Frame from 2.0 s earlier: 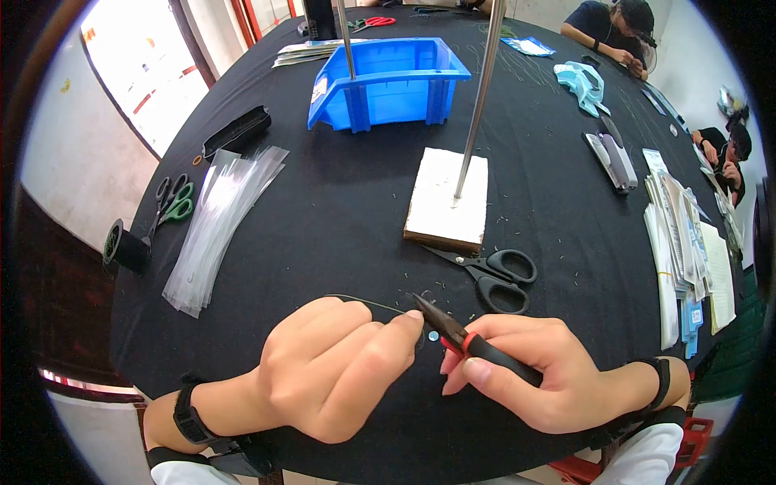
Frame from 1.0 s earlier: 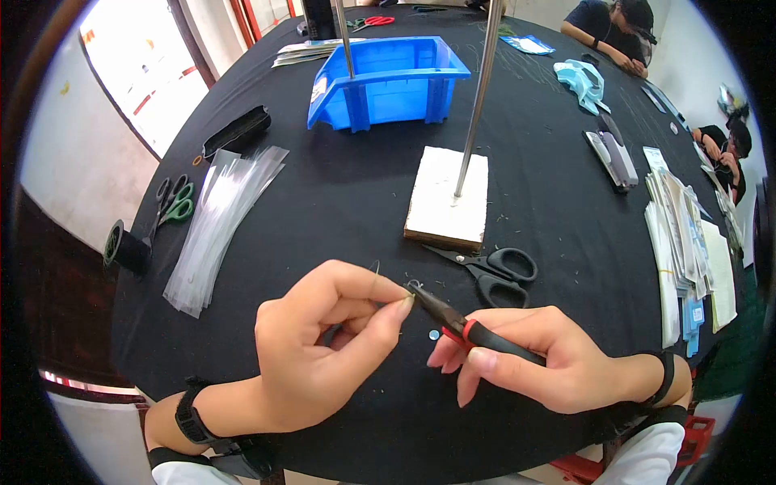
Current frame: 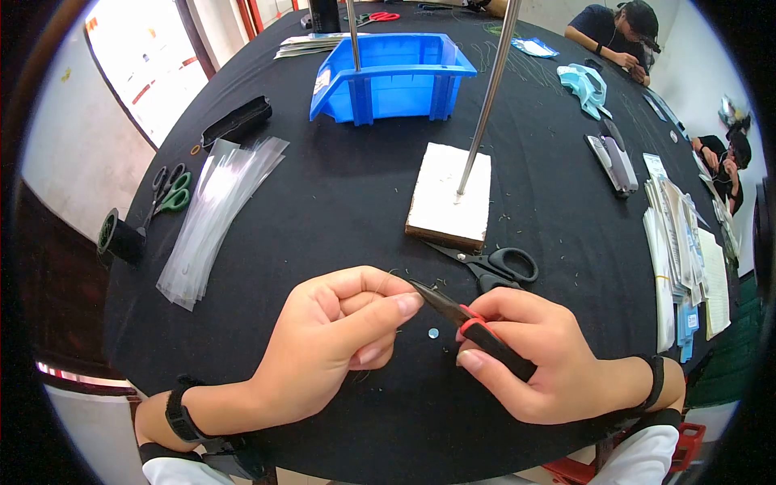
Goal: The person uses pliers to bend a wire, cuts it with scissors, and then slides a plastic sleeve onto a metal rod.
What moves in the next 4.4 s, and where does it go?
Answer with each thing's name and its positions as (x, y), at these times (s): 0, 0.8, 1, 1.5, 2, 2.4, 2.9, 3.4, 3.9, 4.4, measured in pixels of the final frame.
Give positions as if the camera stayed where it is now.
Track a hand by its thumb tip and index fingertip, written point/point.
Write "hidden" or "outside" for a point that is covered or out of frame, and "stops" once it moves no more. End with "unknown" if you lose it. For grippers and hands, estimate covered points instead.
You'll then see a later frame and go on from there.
red and black needle-nose pliers: (470, 323) (467, 324) (467, 324) (465, 321) (468, 317) (470, 315) (482, 301) (484, 299) (484, 308) (472, 301)
thin green wire with small hook: (416, 291) (417, 293) (418, 293) (417, 292) (419, 291) (423, 293) (407, 270) (418, 282) (418, 284) (408, 283)
left hand: (412, 295)/(415, 298) (410, 301)/(409, 303) (410, 301)/(409, 303) (412, 301)/(408, 302) (410, 301)/(409, 303) (412, 308)/(416, 302) (391, 278)/(395, 281) (401, 298)/(403, 291) (398, 300)/(401, 288) (392, 296)/(393, 291)
right hand: (471, 354)/(469, 354) (470, 360)/(471, 366) (465, 364)/(468, 355) (467, 356)/(474, 357) (474, 346)/(475, 359) (472, 346)/(474, 347) (476, 344)/(492, 316) (480, 339)/(500, 312) (479, 344)/(501, 323) (480, 332)/(488, 311)

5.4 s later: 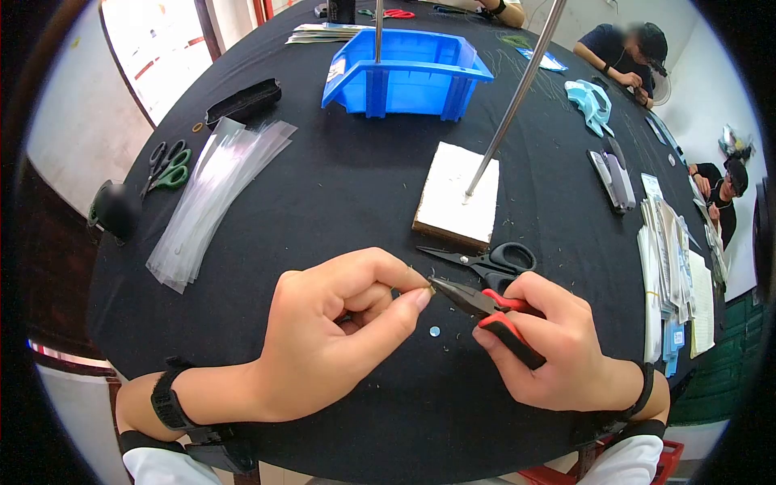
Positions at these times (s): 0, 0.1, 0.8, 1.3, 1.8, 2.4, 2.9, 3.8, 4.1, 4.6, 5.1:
red and black needle-nose pliers: (487, 308) (490, 307) (488, 302) (490, 298) (491, 297) (496, 287) (493, 299) (477, 309) (478, 308) (480, 308) (488, 301)
thin green wire with small hook: (432, 287) (433, 279) (431, 275) (436, 272) (437, 276) (429, 248) (425, 240) (423, 286) (422, 289) (418, 284) (426, 280)
left hand: (412, 297)/(409, 293) (411, 295)/(412, 290) (417, 290)/(422, 307) (426, 284)/(430, 305) (440, 296)/(444, 338) (408, 270)/(438, 292) (407, 274)/(427, 331) (394, 254)/(415, 308) (392, 249)/(405, 300) (385, 236)/(412, 249) (417, 286)/(431, 303)
right hand: (479, 346)/(494, 329) (475, 349)/(490, 332) (477, 341)/(485, 340) (492, 328)/(500, 358) (488, 331)/(495, 357) (493, 319)/(494, 349) (485, 332)/(491, 352) (479, 340)/(480, 359) (474, 347)/(477, 338) (477, 344)/(486, 333) (475, 337)/(487, 324)

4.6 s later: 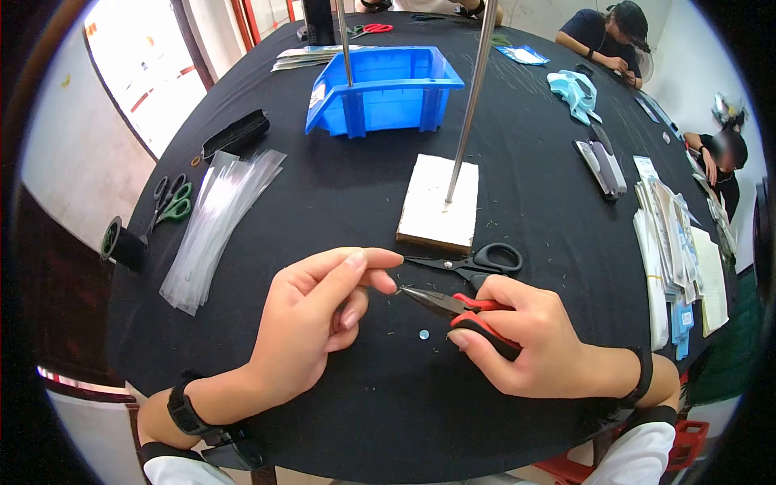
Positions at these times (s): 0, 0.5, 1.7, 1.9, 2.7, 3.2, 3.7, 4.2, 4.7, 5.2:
red and black needle-nose pliers: (461, 309) (468, 302) (468, 301) (468, 302) (465, 302) (470, 301) (446, 332) stops
thin green wire with small hook: (396, 291) (405, 287) (404, 288) (406, 289) (398, 284) (393, 269) (440, 338) (445, 341) (446, 343) (446, 347)
left hand: (360, 251)/(389, 259) (393, 293)/(411, 308) (397, 297)/(409, 313) (393, 301)/(405, 316) (389, 298)/(397, 306) (378, 281)/(380, 278) (425, 343)/(423, 337) (421, 347)/(427, 340) (424, 349)/(428, 341) (426, 355)/(428, 344)
right hand: (460, 343)/(469, 332) (457, 337)/(470, 324) (460, 333)/(485, 327) (460, 334)/(485, 328) (457, 334)/(469, 323) (462, 331)/(480, 319) (452, 347)/(454, 328) (461, 347)/(460, 336) stops

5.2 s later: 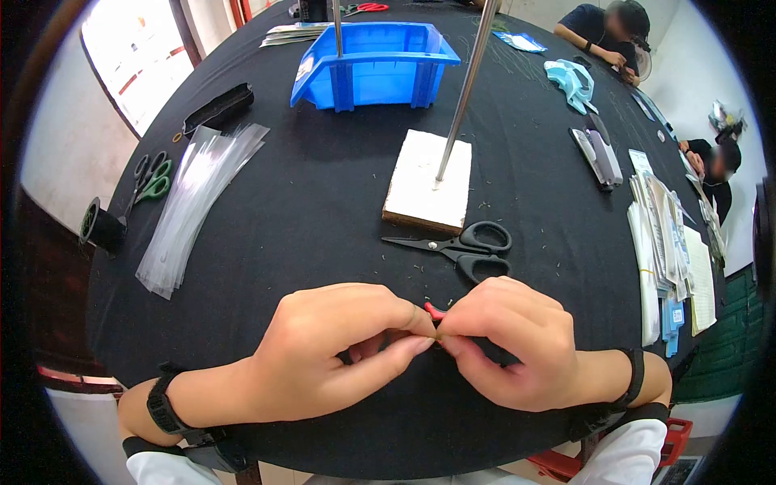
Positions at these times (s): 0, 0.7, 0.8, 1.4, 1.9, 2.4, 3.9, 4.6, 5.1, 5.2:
black scissors: (453, 249) (460, 248) (462, 247) (464, 265) (464, 288) (480, 280) (475, 288) (488, 287) (458, 324) (457, 331)
thin green wire with small hook: (436, 337) (438, 328) (438, 327) (437, 329) (445, 351) (441, 338) (437, 334) (438, 336) (407, 298) (409, 308)
left hand: (413, 345)/(416, 333) (410, 336)/(416, 325) (412, 336)/(418, 326) (406, 335)/(415, 326) (416, 353)/(426, 345) (414, 344)/(420, 331) (420, 329)/(423, 334) (421, 338)/(419, 332) (382, 299)/(383, 280) (380, 307)/(384, 291)
right hand: (451, 339)/(451, 328) (497, 273)/(498, 242) (499, 274)/(501, 247) (461, 321)/(458, 297) (458, 349)/(449, 354) (464, 333)/(449, 336) (453, 348)/(458, 333) (446, 352)/(456, 337) (448, 392)/(461, 355) (450, 397)/(461, 357)

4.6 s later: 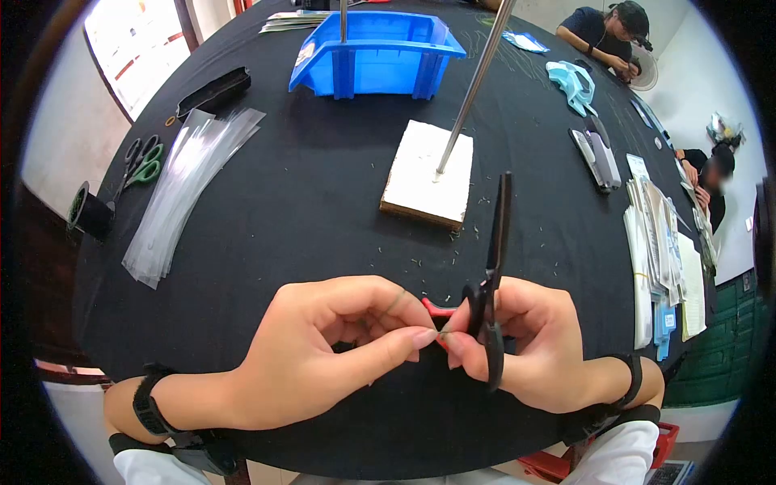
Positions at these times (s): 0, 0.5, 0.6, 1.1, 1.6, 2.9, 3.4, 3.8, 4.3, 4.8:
black scissors: (492, 285) (459, 324) (458, 331) (449, 331) (445, 328) (468, 266) (501, 273) stops
thin green wire with small hook: (439, 335) (413, 294) (416, 305) (413, 297) (406, 286) (410, 295) (423, 300) (432, 236) (377, 308) (349, 322)
left hand: (421, 337)/(419, 329) (386, 295)/(386, 275) (385, 304)/(388, 287) (390, 295)/(397, 297) (386, 286)/(393, 289) (388, 287)/(393, 283) (402, 305)/(404, 287) (313, 190)/(375, 195) (330, 220)/(403, 204) (337, 234)/(392, 211)
right hand: (446, 351)/(456, 335) (448, 393)/(461, 354) (449, 397)/(461, 356) (450, 391)/(460, 354) (444, 389)/(466, 356) (490, 299)/(486, 291) (452, 314)/(443, 294) (464, 252)/(461, 248) (400, 313)/(414, 305) (374, 325)/(373, 317)

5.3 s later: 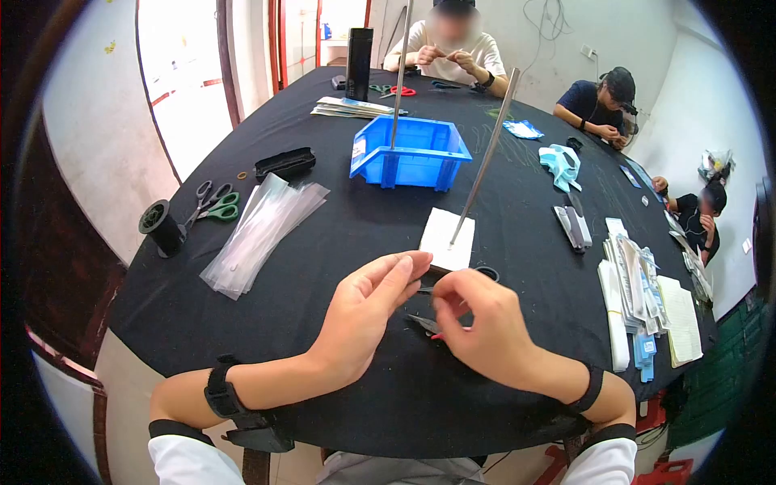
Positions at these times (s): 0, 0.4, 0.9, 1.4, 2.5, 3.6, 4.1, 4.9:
thin green wire with small hook: (427, 289) (479, 259) (509, 265) (500, 290) (458, 318) (513, 86) stops
left hand: (402, 260)/(424, 257) (411, 261)/(425, 282) (425, 289)/(424, 269) (425, 293)/(445, 269) (442, 321)/(446, 313) (432, 303)/(436, 282) unknown
right hand: (442, 306)/(446, 297) (498, 263)/(498, 264) (520, 271)/(519, 270) (505, 289)/(505, 288) (474, 314)/(467, 312) (524, 67)/(525, 72) stops

